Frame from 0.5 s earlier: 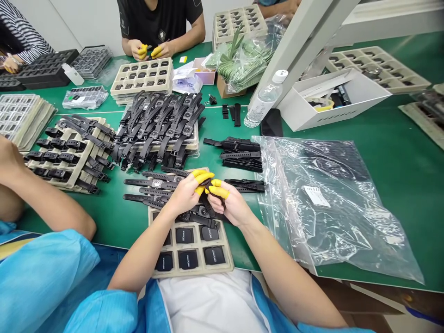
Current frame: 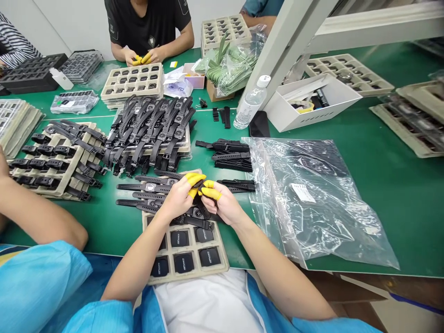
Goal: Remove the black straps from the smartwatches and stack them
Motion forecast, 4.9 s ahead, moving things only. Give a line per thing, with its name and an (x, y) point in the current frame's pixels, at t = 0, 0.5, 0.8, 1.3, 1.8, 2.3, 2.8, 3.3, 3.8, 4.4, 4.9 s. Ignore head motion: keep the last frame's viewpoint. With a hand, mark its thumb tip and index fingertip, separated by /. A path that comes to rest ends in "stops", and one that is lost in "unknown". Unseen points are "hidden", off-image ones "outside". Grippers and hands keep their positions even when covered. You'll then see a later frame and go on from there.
black smartwatch: (198, 185) (200, 185) (202, 186) (203, 189) (167, 211) (156, 221) (156, 220) (156, 220) hidden hidden hidden
black smartwatch: (204, 235) (204, 235) (204, 235) (204, 235) (204, 235) hidden hidden hidden (185, 175) (197, 190) (195, 183)
pair of black watch straps: hidden hidden hidden hidden hidden (238, 186) (240, 184) (242, 172) (217, 176) (205, 200) (210, 194)
left hand: (192, 188)/(206, 177) (192, 189)/(206, 177) (197, 190)/(209, 177) (200, 193)/(211, 180) (146, 203)/(152, 199) (138, 216)/(139, 215) (202, 244)/(202, 236) (202, 233)/(201, 235) (190, 175)/(187, 172) (190, 192)/(206, 180) (192, 187)/(202, 176)
right hand: (200, 189)/(204, 193) (202, 187)/(206, 191) (205, 185)/(209, 189) (203, 187)/(208, 191) (188, 210)/(187, 212) (179, 227)/(182, 224) (237, 186)/(237, 179) (248, 175)/(243, 175) (219, 188)/(217, 179) (197, 194)/(199, 200) (202, 187)/(203, 193)

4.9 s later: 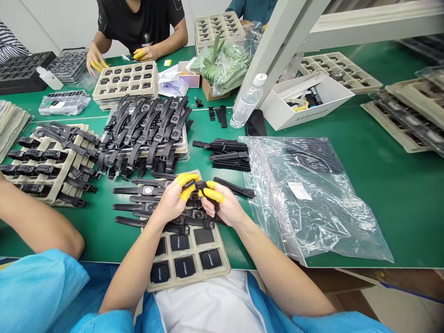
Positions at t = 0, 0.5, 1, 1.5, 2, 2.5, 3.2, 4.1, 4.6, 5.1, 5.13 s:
black smartwatch: (194, 186) (197, 188) (198, 189) (188, 187) (190, 185) (197, 191) (200, 190) (192, 183) (191, 215) (205, 240) (205, 240)
left hand: (191, 189)/(200, 178) (191, 191)/(203, 178) (196, 195)/(204, 184) (193, 185)/(189, 181) (190, 181)/(190, 171) (192, 194)/(206, 181) (196, 196)/(206, 181) (171, 192)/(184, 179) (164, 213)/(170, 213) (185, 230)/(184, 231) (184, 230)/(184, 231)
right hand: (201, 190)/(202, 195) (201, 191)/(203, 196) (201, 189)/(205, 196) (200, 188)/(200, 198) (204, 188)/(205, 191) (198, 198)/(199, 201) (202, 189)/(207, 195) (202, 202)/(200, 202) (218, 220)/(220, 226) (233, 246)/(236, 250) (233, 246)/(236, 249)

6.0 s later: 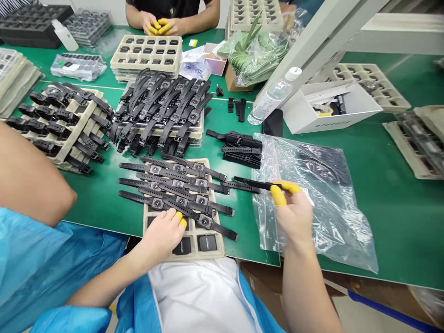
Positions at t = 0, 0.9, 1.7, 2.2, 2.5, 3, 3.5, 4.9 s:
black smartwatch: hidden (211, 170) (216, 167) (223, 166) (221, 167) (221, 169) (217, 171) (212, 165)
pair of black watch straps: (258, 184) (220, 185) (224, 183) (229, 175) (227, 181) (227, 182) (224, 182) (216, 187)
left hand: (176, 228)/(177, 230) (200, 175)/(222, 163) (205, 171)/(221, 161) (212, 173)/(222, 161) (214, 172)/(222, 163) (215, 172)/(223, 167) (212, 176)/(220, 171) (206, 171)/(218, 160)
right hand: (272, 186)/(272, 183) (214, 174)/(213, 179) (220, 170)/(219, 175) (232, 164)/(229, 166) (225, 167)/(225, 167) (226, 168)/(228, 168) (220, 169)/(224, 168) (214, 171)/(213, 176)

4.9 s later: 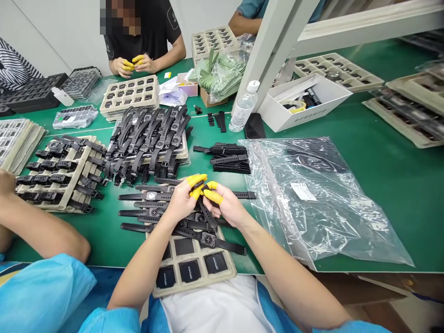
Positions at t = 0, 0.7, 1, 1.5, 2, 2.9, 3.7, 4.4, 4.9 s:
black smartwatch: (201, 185) (201, 189) (203, 189) (205, 189) (204, 191) (208, 187) (184, 199) (185, 247) hidden
left hand: (198, 191)/(207, 178) (196, 191)/(209, 180) (195, 191)/(209, 181) (200, 195)/(211, 179) (202, 196)/(212, 183) (209, 197)/(211, 175) (156, 207)/(165, 197) (167, 242)/(171, 236) (192, 250)/(192, 248)
right hand: (202, 192)/(204, 195) (203, 192)/(205, 195) (202, 192)/(206, 196) (207, 189)/(210, 193) (204, 190)/(208, 194) (218, 187)/(217, 192) (200, 212)/(200, 209) (215, 255)/(217, 253) (189, 259)/(201, 260)

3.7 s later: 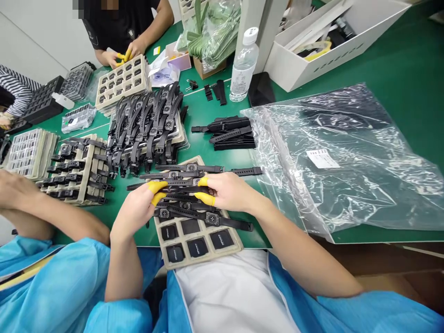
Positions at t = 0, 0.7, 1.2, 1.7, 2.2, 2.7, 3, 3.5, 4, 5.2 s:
black smartwatch: (182, 184) (190, 228) hidden hidden hidden (190, 227) stops
black smartwatch: (169, 231) (169, 231) (169, 231) (169, 231) (169, 231) (169, 231) (169, 231) (173, 204) (176, 174) (199, 174)
pair of black watch straps: (246, 171) (246, 171) (246, 171) (246, 171) (246, 171) (244, 169) (242, 168) (247, 152) (215, 180) (211, 177)
left hand: (156, 195)/(164, 185) (173, 225)/(176, 219) (190, 231)/(192, 229) (190, 235)/(201, 237) (179, 222)/(181, 207) (162, 232)/(169, 238) (161, 234)/(170, 233) (162, 242)/(166, 243) (181, 181)/(181, 170) (201, 183)/(207, 167)
right hand: (198, 195)/(199, 192) (219, 233)/(221, 231) (187, 239)/(201, 239) (190, 241)/(210, 241) (197, 218)/(202, 218) unknown

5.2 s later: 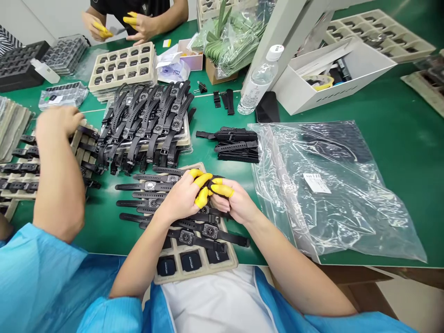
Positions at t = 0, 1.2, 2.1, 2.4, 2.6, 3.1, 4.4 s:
black smartwatch: (206, 183) (188, 172) (204, 185) (204, 182) (205, 183) (206, 185) (159, 243)
left hand: (205, 192)/(214, 175) (191, 173)/(191, 162) (196, 187)/(214, 174) (197, 187)/(212, 172) (201, 189)/(214, 174) (202, 191)/(212, 177) (135, 247)/(142, 249)
right hand: (210, 185)/(214, 192) (206, 184)/(207, 189) (203, 189)/(206, 194) (206, 185)/(209, 190) (210, 183)/(211, 188) (206, 184)/(209, 190) (228, 167)/(228, 157)

